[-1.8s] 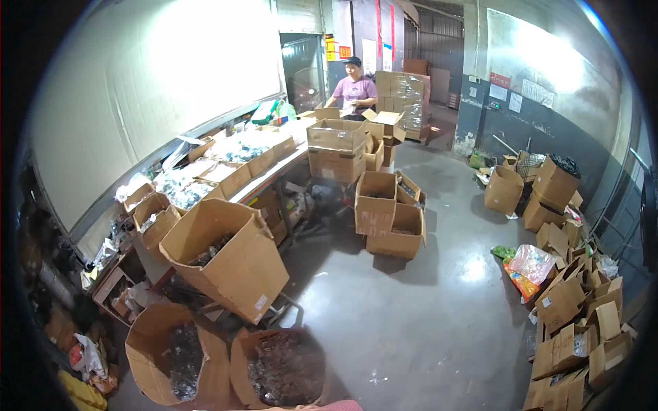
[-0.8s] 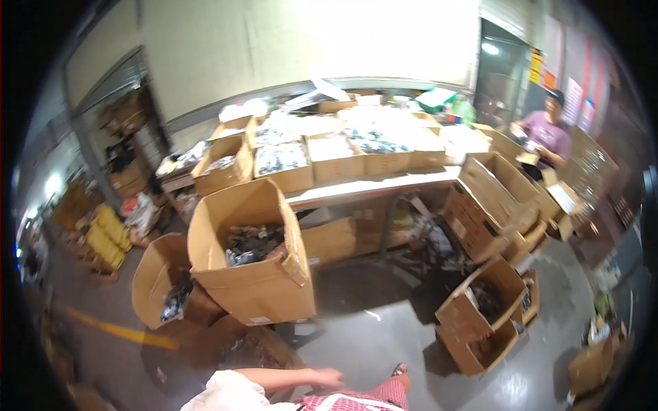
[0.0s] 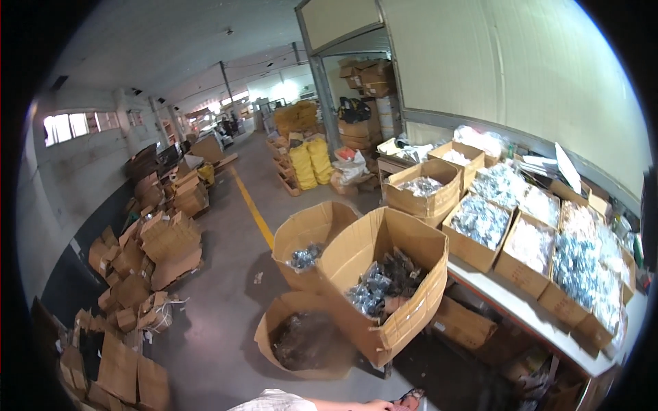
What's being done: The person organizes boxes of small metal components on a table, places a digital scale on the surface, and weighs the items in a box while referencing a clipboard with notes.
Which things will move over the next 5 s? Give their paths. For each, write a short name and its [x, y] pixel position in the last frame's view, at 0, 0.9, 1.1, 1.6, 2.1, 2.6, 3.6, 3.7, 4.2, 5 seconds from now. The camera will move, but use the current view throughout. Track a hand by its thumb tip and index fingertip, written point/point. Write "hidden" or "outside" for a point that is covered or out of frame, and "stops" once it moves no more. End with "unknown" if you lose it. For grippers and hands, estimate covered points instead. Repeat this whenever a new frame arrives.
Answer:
small white box of bagged metal parts: hidden hidden hidden [621, 324] [621, 324] [621, 324] [615, 348] hidden hidden hidden
shallow cardboard box of bagged silver parts: hidden [610, 287] [610, 287] [610, 287] [601, 304] [599, 303] [608, 298] [608, 298] [608, 298] [603, 306]
left hand: outside [491, 360]/[490, 361] [517, 344]/[517, 343] [517, 318]/[513, 319] [509, 325]/[500, 323] [512, 326]/[507, 326] [523, 328]/[518, 329] [524, 329]/[518, 330] [513, 323]/[509, 324] [511, 322]/[508, 321]
right hand: outside [584, 320]/[583, 319] [593, 321]/[593, 318] [610, 314]/[610, 312] [614, 322]/[614, 327] [615, 318]/[611, 328] unknown

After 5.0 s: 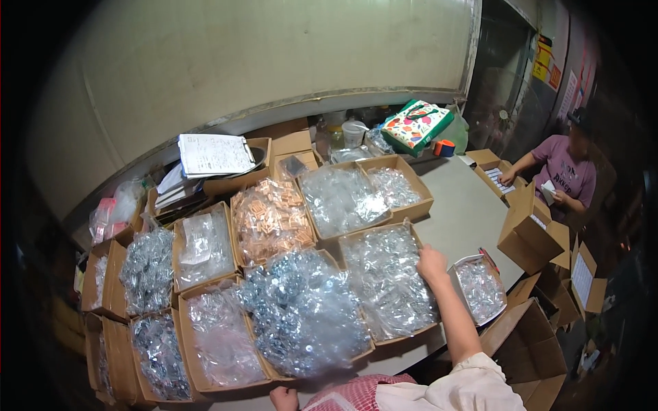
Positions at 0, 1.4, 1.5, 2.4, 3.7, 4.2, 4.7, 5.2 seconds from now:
shallow cardboard box of bagged silver parts: [389, 282] [428, 248] stops
cardboard box heaped with bluish metal parts: [304, 313] [304, 313] [302, 314] [334, 322] [355, 283] [355, 283] [355, 283] [361, 285]
left hand: [292, 387]/[290, 385] [288, 383]/[295, 385] [283, 379]/[295, 384] [299, 385]/[310, 395] [370, 356]/[378, 352] [325, 349]/[316, 333] [305, 287]/[290, 271] [302, 293]/[290, 277]
right hand: [419, 253]/[424, 253] [339, 253]/[341, 251] [327, 259]/[328, 254] [380, 283]/[381, 275] [418, 289]/[420, 291] [406, 359]/[399, 340] [397, 303]/[405, 289] [465, 294]/[479, 283]

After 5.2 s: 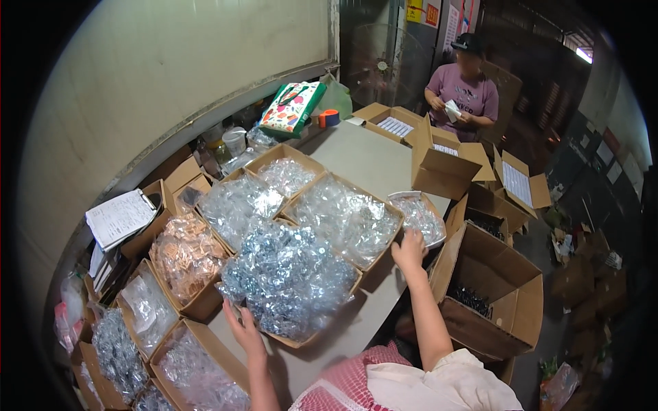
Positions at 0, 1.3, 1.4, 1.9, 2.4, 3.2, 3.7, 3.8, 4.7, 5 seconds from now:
left hand: [243, 310]/[228, 300] outside outside unknown
right hand: [398, 244]/[408, 229] [276, 360]/[263, 365] [263, 362]/[252, 367] outside outside outside outside outside outside outside

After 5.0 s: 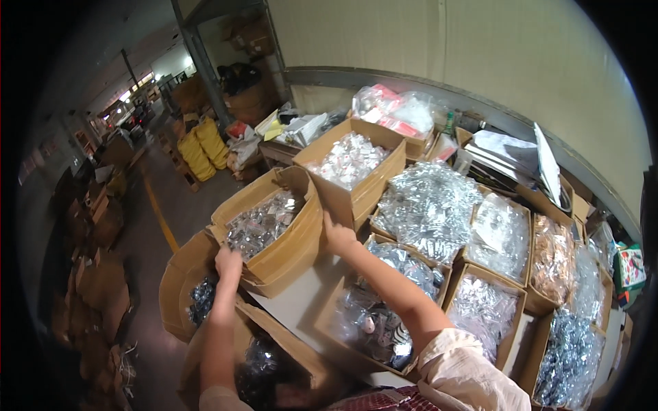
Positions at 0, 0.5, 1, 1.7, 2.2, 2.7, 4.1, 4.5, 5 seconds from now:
cardboard box of bagged blue-grey metal plates: [382, 305] [381, 301] [379, 312] [360, 300] [350, 303] [349, 303] [345, 280] [360, 286] [360, 286]
cardboard box of parts in pinkish plastic bags: [483, 312] [483, 312] [483, 312] [483, 312] [483, 312] [483, 312] [483, 312] [478, 330] [449, 351]
left hand: [236, 249]/[230, 246] [330, 303]/[324, 297] [329, 329]/[319, 333] [300, 285]/[292, 281] [298, 285]/[290, 284] [286, 300]/[280, 292] [358, 319]/[359, 287] [434, 342]/[427, 323] [396, 376]/[390, 364]
right hand: [329, 249]/[330, 208] [443, 295]/[448, 283] [426, 300]/[434, 301] [386, 331]/[394, 337] [383, 254]/[364, 241] [433, 186]/[433, 176] [375, 296]/[350, 265] [513, 298]/[526, 281] [480, 365]/[488, 335]

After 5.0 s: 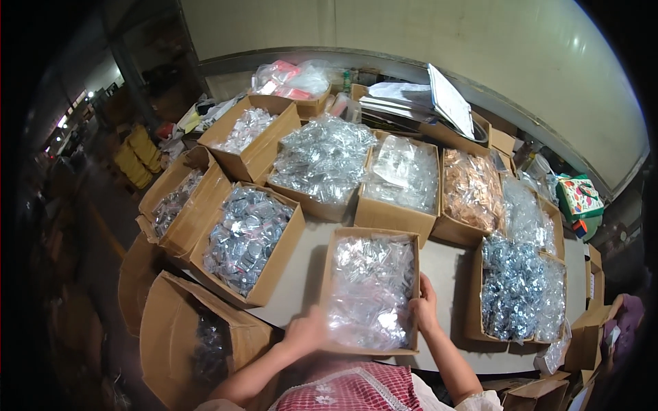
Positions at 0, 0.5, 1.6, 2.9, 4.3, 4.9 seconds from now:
cardboard box of parts in pinkish plastic bags: [371, 292] [325, 268] [348, 258] hidden [321, 267] [321, 267]
left hand: [323, 324]/[315, 313] [283, 291]/[286, 269] [378, 320]/[386, 307] [478, 271]/[470, 258] [394, 312]/[397, 298] [397, 314]/[398, 301]
right hand: [412, 305]/[415, 273] [347, 283]/[375, 256] [462, 326]/[465, 316] [541, 333]/[550, 327] [539, 364]/[541, 369] [544, 336]/[546, 337]

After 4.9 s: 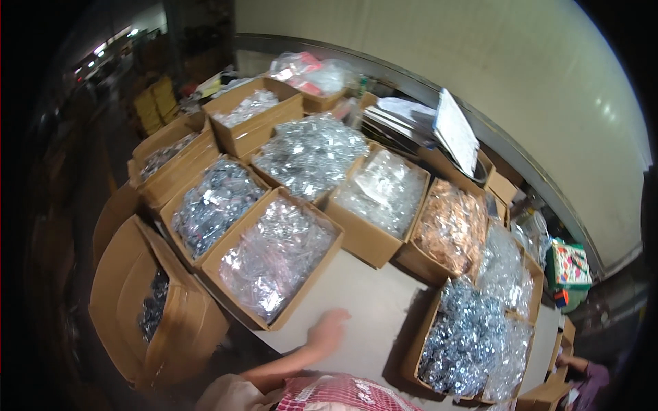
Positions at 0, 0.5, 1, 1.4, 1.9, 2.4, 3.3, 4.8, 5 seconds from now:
small white box of bagged metal parts: hidden hidden outside outside outside [491, 327] [371, 262] [337, 213] [318, 179]
left hand: [340, 329]/[346, 316] [347, 327]/[347, 311] [332, 323]/[339, 311] [348, 323]/[351, 311] [334, 316]/[341, 307] [380, 312]/[390, 296] [320, 198]/[312, 181] [299, 200]/[297, 197] [279, 163]/[274, 163]
right hand: [491, 399]/[493, 401] [501, 377]/[502, 374] outside outside outside [493, 384]/[495, 357] [408, 319]/[399, 292] [363, 247]/[385, 228] [342, 216]/[373, 194]

